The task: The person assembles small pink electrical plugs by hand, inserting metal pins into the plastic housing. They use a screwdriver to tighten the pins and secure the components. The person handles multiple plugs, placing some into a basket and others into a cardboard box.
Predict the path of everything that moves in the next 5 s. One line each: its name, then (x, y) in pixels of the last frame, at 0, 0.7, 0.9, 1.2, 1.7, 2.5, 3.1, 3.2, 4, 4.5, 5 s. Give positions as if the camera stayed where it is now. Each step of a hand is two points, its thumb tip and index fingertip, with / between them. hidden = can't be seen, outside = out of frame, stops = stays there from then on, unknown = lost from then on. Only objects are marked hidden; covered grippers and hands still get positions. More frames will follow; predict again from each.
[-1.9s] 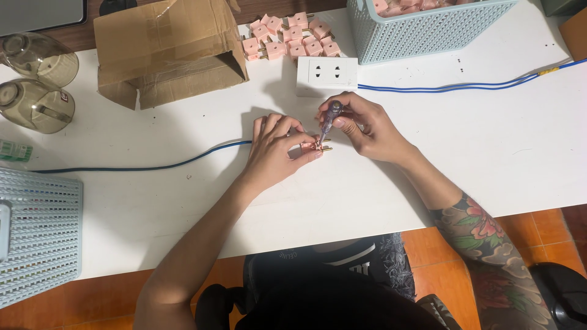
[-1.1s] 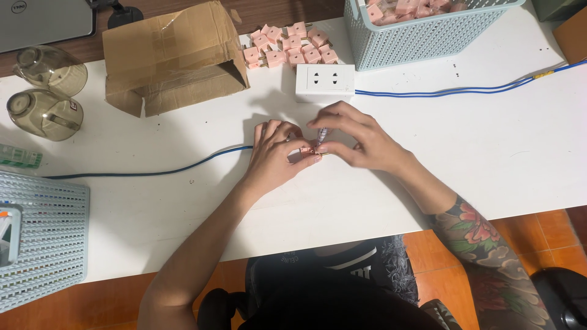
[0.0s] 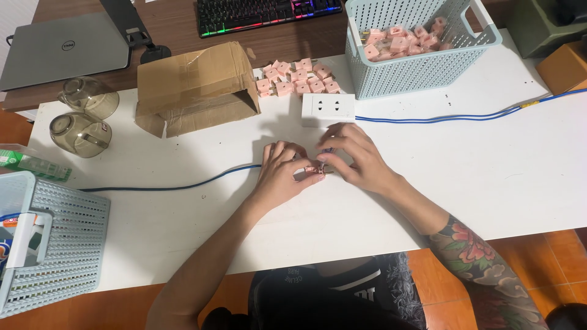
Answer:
clear-handled tester screwdriver: (326, 158) (337, 138) (354, 127) (341, 146) (335, 149) (332, 163) (332, 166) (332, 166) (331, 164) stops
pink plug cover: hidden (326, 145) (326, 145) (322, 145) (315, 152) (313, 168) stops
left hand: (321, 180)/(313, 171) (321, 180)/(316, 167) (320, 181)/(314, 156) (303, 157)/(302, 139) (305, 158)/(310, 149) (285, 144)/(288, 131) (286, 151)/(287, 145) (285, 156)/(286, 152) (289, 159)/(287, 155) (293, 161)/(292, 157) (309, 170)/(308, 166)
right hand: (319, 158)/(316, 146) (334, 139)/(332, 121) (338, 133)/(337, 111) (326, 152)/(331, 140) (314, 167)/(313, 149) (315, 177)/(315, 159) (313, 180)/(312, 163) (313, 181)/(312, 163) (319, 179)/(321, 161) (317, 179)/(320, 163) (314, 181)/(318, 164)

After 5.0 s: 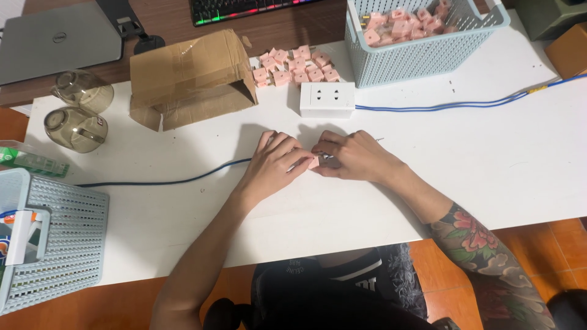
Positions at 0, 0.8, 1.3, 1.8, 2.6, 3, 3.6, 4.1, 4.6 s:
clear-handled tester screwdriver: (328, 156) (331, 151) (332, 150) (331, 150) (332, 150) (332, 151) (333, 149) (322, 145) (303, 145)
pink plug body with metal pins: (313, 163) (315, 156) (315, 156) (315, 156) (314, 156) (315, 155) (315, 153) (275, 114) (280, 114)
left hand: (310, 160)/(309, 157) (306, 163)/(312, 155) (307, 163)/(311, 154) (306, 162)/(311, 155) (308, 164)/(313, 156) (304, 164)/(310, 155) (307, 156)/(314, 151) (274, 124)/(271, 106) (283, 126)/(278, 111)
right hand: (315, 171)/(319, 154) (319, 165)/(322, 146) (318, 165)/(321, 145) (319, 164)/(322, 143) (318, 165)/(322, 146) (317, 165)/(322, 146) (317, 162)/(321, 143) (312, 148)/(310, 138) (297, 148)/(297, 140)

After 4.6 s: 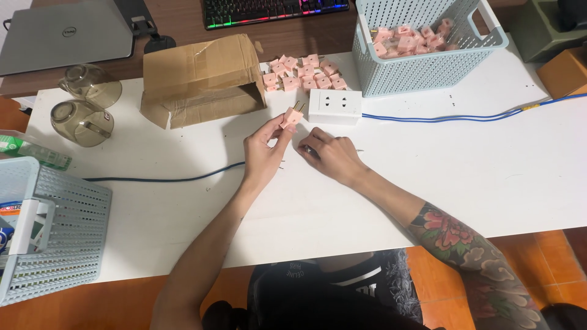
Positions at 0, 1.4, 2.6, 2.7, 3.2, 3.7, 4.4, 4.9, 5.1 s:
clear-handled tester screwdriver: (309, 149) (328, 136) (350, 111) (357, 119) (347, 113) (339, 121) (338, 125) stops
pink plug body with metal pins: (292, 117) (313, 131) (307, 127) (298, 120) (289, 115) stops
left hand: (294, 129)/(289, 115) (308, 135)/(315, 131) (299, 133)/(302, 131) (290, 128)/(292, 125) (279, 122)/(280, 121) stops
right hand: (303, 152)/(304, 145) (324, 138)/(326, 132) (345, 114)/(337, 110) (363, 105)/(348, 103) (344, 123)/(347, 107) (339, 128)/(341, 115) (337, 130)/(338, 121) stops

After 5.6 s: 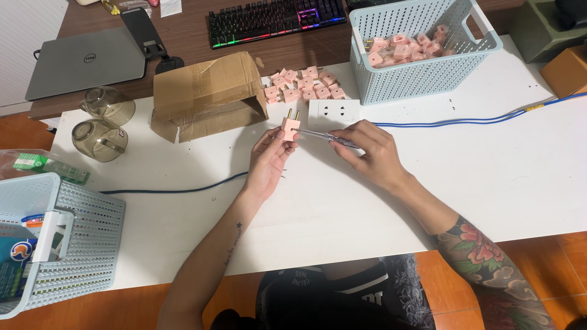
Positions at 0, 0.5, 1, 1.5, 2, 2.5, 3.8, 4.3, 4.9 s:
left hand: (281, 133)/(286, 129) (284, 135)/(289, 131) (286, 136)/(288, 132) (290, 139)/(288, 136) stops

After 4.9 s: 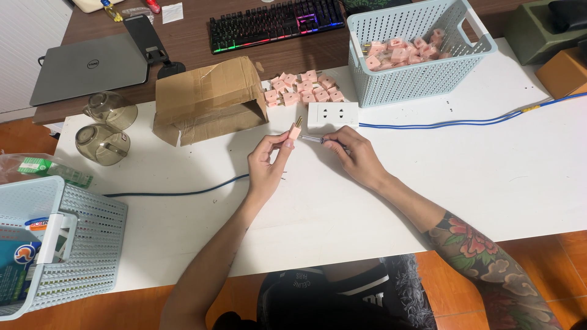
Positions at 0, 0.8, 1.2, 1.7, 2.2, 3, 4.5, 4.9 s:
clear-handled tester screwdriver: (325, 140) (323, 143) (322, 142) (322, 143) (321, 147) (320, 151) (339, 149) (333, 151)
pink plug body with metal pins: (293, 133) (293, 132) (292, 132) (292, 132) (291, 132) (292, 135) (306, 148) (261, 143)
left hand: (291, 143)/(290, 136) (291, 142)/(289, 134) (288, 142)/(288, 136) (289, 143)/(288, 137) (287, 141)/(287, 136) (286, 142)/(288, 139) (297, 153)/(297, 149) (258, 151)/(251, 141)
right hand: (326, 142)/(324, 139) (321, 152)/(323, 143) (323, 145)/(321, 142) (322, 148)/(320, 146) (319, 151)/(318, 152) (320, 153)/(315, 162) (314, 152)/(314, 132) (268, 149)/(265, 137)

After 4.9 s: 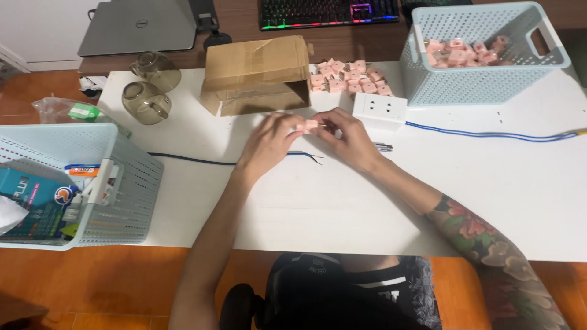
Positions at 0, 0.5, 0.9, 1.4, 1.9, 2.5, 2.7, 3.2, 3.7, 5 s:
clear-handled tester screwdriver: (374, 147) (374, 147) (374, 147) (374, 147) (368, 148) (380, 141) (381, 136) (414, 122) (398, 140) (365, 149)
pink plug body with metal pins: (308, 126) (245, 92) hidden hidden hidden hidden hidden hidden hidden hidden
pink two-pin plug: hidden hidden hidden hidden (334, 77) (342, 85) (343, 98) (358, 130) (372, 151) (363, 160)
left hand: (304, 133)/(299, 122) (244, 119)/(242, 112) (245, 125)/(244, 115) (245, 125)/(243, 117) (322, 129)/(324, 111) (332, 107)/(338, 94) (335, 115)/(338, 110) (350, 141)/(342, 128) (364, 164)/(357, 152) (367, 170)/(364, 160)
right hand: (315, 133)/(313, 120) (250, 96)/(253, 92) (234, 90)/(237, 86) (250, 109)/(257, 90) (379, 155)/(382, 140) (399, 147)/(403, 141) (403, 142)/(403, 135) (424, 118)/(426, 112) (413, 134)/(411, 118) (369, 147)/(363, 138)

